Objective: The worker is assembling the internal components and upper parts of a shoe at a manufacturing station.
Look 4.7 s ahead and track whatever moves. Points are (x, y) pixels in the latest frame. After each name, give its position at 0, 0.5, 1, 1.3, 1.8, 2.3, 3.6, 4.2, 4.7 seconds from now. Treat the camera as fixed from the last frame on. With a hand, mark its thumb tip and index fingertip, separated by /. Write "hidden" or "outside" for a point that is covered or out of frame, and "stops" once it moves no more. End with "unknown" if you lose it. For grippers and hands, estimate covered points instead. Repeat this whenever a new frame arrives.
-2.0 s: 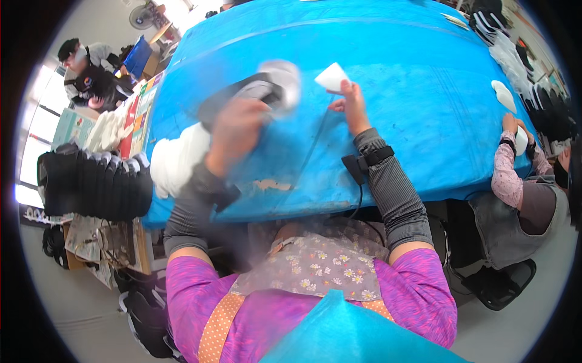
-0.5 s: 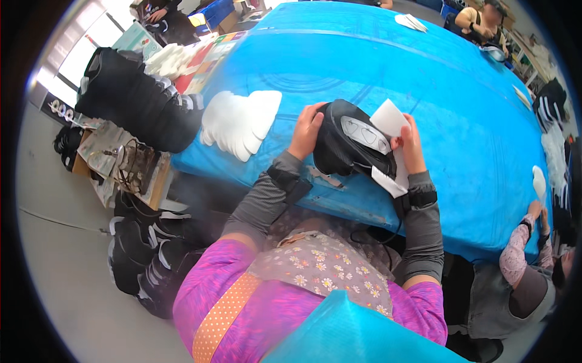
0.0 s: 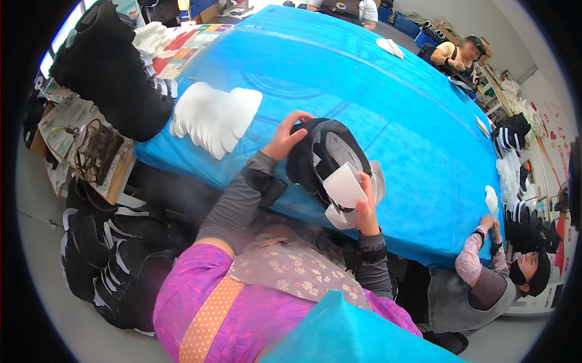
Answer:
black shoe upper with white trim: (329, 162) (320, 163) (317, 168) (319, 168) (319, 169) (319, 168) (321, 173) (319, 176) (331, 172)
white curved stiffener insert: (344, 185) (332, 161) (304, 132) (307, 132) (306, 132) (306, 131) (303, 130) (308, 133) hidden
left hand: (307, 132)/(312, 119) (296, 129)/(309, 118) (289, 126)/(308, 119) (293, 125)/(311, 119) (294, 125)/(312, 120) (293, 126)/(312, 119) (305, 132)/(307, 123) (309, 127)/(300, 122) (312, 122)/(311, 121)
right hand: (361, 202)/(354, 173) (333, 193)/(361, 154) (300, 167)/(333, 136) (300, 166)/(335, 140) (299, 167)/(334, 140) (299, 166)/(333, 140) (293, 167)/(320, 144) (287, 169)/(321, 149) (294, 169)/(300, 158)

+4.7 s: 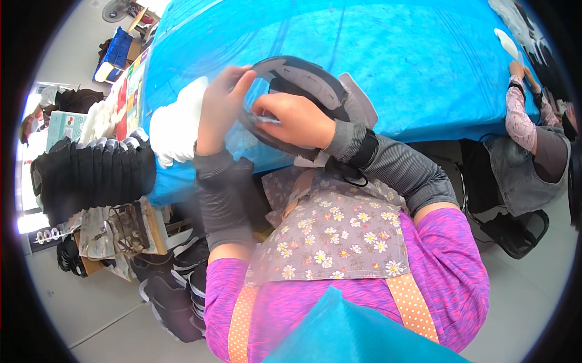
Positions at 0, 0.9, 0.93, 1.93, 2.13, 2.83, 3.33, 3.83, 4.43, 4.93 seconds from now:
black shoe upper with white trim: (302, 102) (313, 96) (313, 96) (311, 126) (315, 127) (312, 131) (312, 131) (307, 132) (301, 136) (307, 137)
left hand: (242, 72)/(247, 69) (234, 80)/(255, 62) (235, 81)/(255, 62) (260, 99)/(250, 80) (263, 95)/(258, 79) (268, 90)/(263, 84) (264, 96)/(258, 92) (267, 98)/(269, 82) (265, 97)/(271, 82) (277, 92)/(278, 80)
right hand: (262, 126)/(260, 111) (263, 108)/(254, 101) (264, 109)/(254, 102) (280, 66)/(279, 63) (282, 69)/(282, 67) (303, 72)/(302, 69) (303, 68)/(302, 66) (314, 72)/(302, 67) (316, 77)/(316, 74) (317, 78)/(315, 74)

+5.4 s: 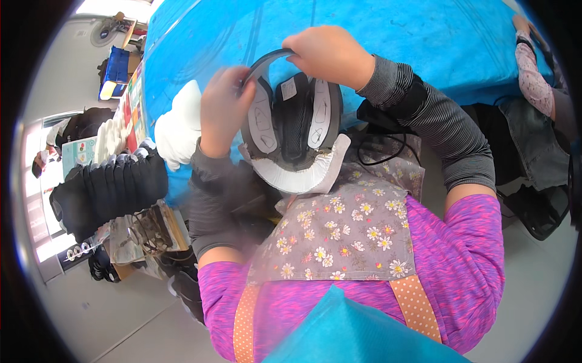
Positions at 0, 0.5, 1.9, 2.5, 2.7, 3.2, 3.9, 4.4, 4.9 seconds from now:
black shoe upper with white trim: (293, 122) (295, 121) (303, 115) (301, 115) (301, 114) stops
left hand: (252, 77)/(249, 72) (258, 69)/(253, 65) (274, 49)/(269, 46) (270, 51)/(266, 46) (265, 57)/(264, 49) (252, 83)/(245, 81) (252, 79)/(248, 76) (263, 88)/(250, 79) (257, 88)/(256, 88)
right hand: (291, 58)/(293, 49) (288, 61)/(284, 49) (293, 50)/(287, 43) (306, 53)/(307, 49) (310, 53)/(312, 47) (315, 54)/(320, 49) (314, 56)/(319, 53) (313, 65)/(318, 53) (317, 63)/(328, 59)

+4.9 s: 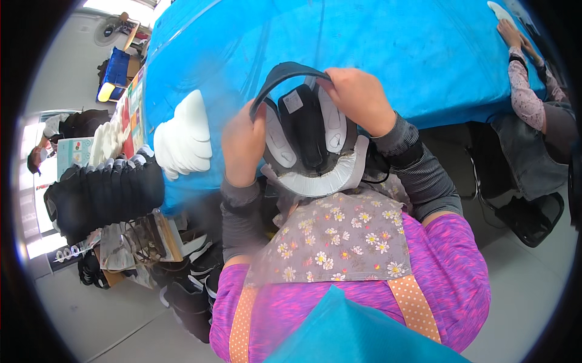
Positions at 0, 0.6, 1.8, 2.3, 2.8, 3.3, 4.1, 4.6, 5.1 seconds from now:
black shoe upper with white trim: (306, 129) (282, 87) (289, 84) (290, 85) (290, 84) (290, 85) (293, 85) (290, 85) (285, 86)
left hand: (262, 105)/(261, 105) (251, 55)/(249, 71) (264, 49)/(261, 67) (259, 50)/(256, 66) stops
right hand: (322, 83)/(333, 79) (287, 42)/(309, 53) (284, 48)/(304, 55) (294, 45)/(312, 52) stops

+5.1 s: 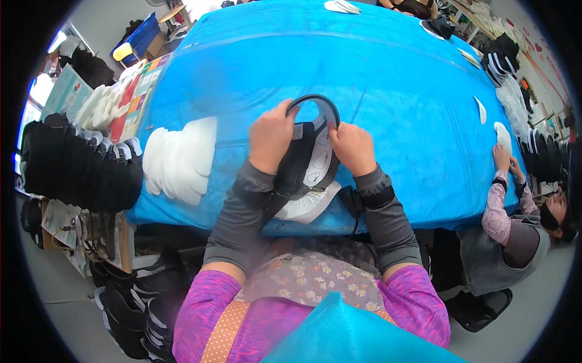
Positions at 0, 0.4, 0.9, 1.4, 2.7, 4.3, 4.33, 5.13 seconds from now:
black shoe upper with white trim: (306, 162) (308, 161) (307, 162) (309, 161) (311, 163) (312, 161) (312, 161) (295, 151)
left hand: (296, 108)/(291, 102) (293, 108)/(289, 105) (296, 110)/(295, 102) (302, 112)/(302, 101) (311, 122)/(315, 106) (302, 119)/(311, 107) (302, 119)/(311, 107) (279, 106)/(277, 96)
right hand: (329, 126)/(340, 139) (327, 123)/(336, 130) (329, 120)/(330, 118) (330, 117)/(332, 107) (334, 119)/(333, 107) (330, 123)/(329, 108) (330, 123)/(329, 108) (361, 131)/(366, 101)

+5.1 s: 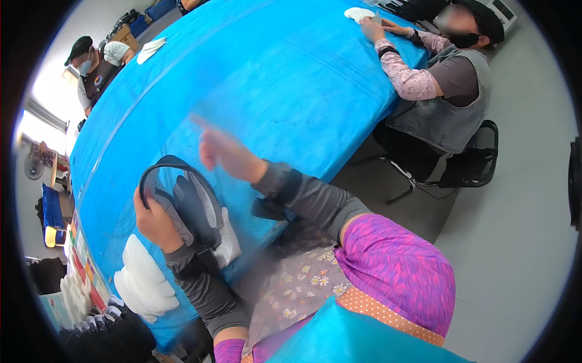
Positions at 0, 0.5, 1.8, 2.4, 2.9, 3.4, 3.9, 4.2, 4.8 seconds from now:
black shoe upper with white trim: (189, 207) (193, 207) (197, 210) (202, 202) (203, 203) (202, 203) (211, 204) (208, 193) (213, 190)
left hand: (148, 191)/(142, 184) (147, 187)/(142, 180) (152, 184)/(148, 178) (158, 183)/(155, 173) (158, 182)/(153, 172) (158, 181)/(153, 171) (166, 185)/(161, 175) (159, 179)/(155, 168) (164, 180)/(159, 169)
right hand: (198, 156)/(188, 125) (253, 165)/(227, 175) (198, 175)/(213, 187) (197, 163)/(194, 149) (197, 166)/(194, 149) (196, 165)/(195, 148) (204, 166)/(203, 149) (204, 152)/(202, 141) (210, 151)/(208, 141)

